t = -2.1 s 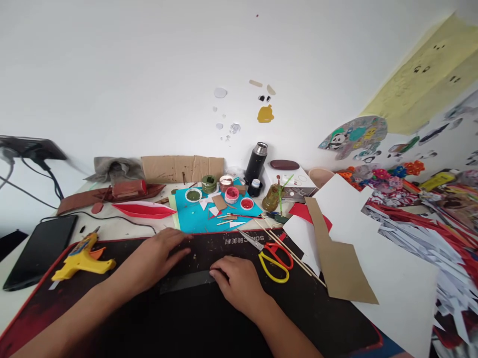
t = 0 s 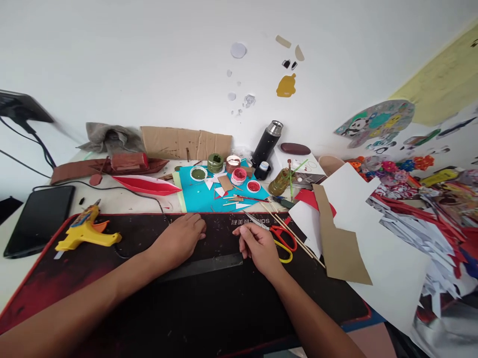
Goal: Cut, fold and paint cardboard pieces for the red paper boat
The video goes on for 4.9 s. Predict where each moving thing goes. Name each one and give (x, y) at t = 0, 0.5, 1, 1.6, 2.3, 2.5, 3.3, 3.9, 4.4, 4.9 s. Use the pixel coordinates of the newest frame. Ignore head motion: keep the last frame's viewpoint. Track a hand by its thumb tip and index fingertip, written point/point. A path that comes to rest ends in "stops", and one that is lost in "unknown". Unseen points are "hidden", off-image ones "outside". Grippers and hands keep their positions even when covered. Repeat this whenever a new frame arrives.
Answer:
metal ruler: (203, 266) (203, 266) (203, 266) (203, 266) (203, 266) (203, 266) (203, 266) (203, 266) (205, 255) (206, 254)
right hand: (239, 225)/(233, 236) (244, 224)/(238, 237) (230, 239)/(227, 250) (243, 226)/(236, 237) (247, 227)/(238, 239) (252, 223)/(241, 236) (245, 233)/(237, 246) (219, 243)/(215, 256) (233, 225)/(227, 235) (243, 218)/(238, 226)

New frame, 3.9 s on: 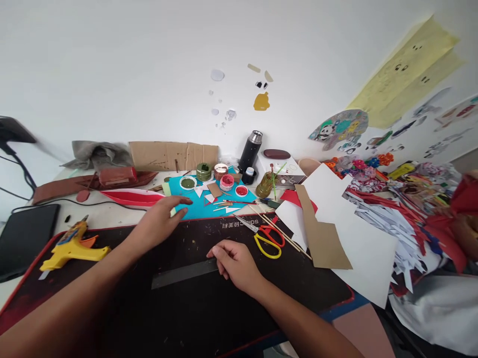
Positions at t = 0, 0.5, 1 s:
metal ruler: (190, 271) (198, 261) (199, 259)
left hand: (193, 211)/(194, 209) (184, 264)/(190, 262) (187, 264)/(193, 260)
right hand: (211, 244)/(208, 259) (224, 227)/(219, 238) (233, 220)/(229, 229)

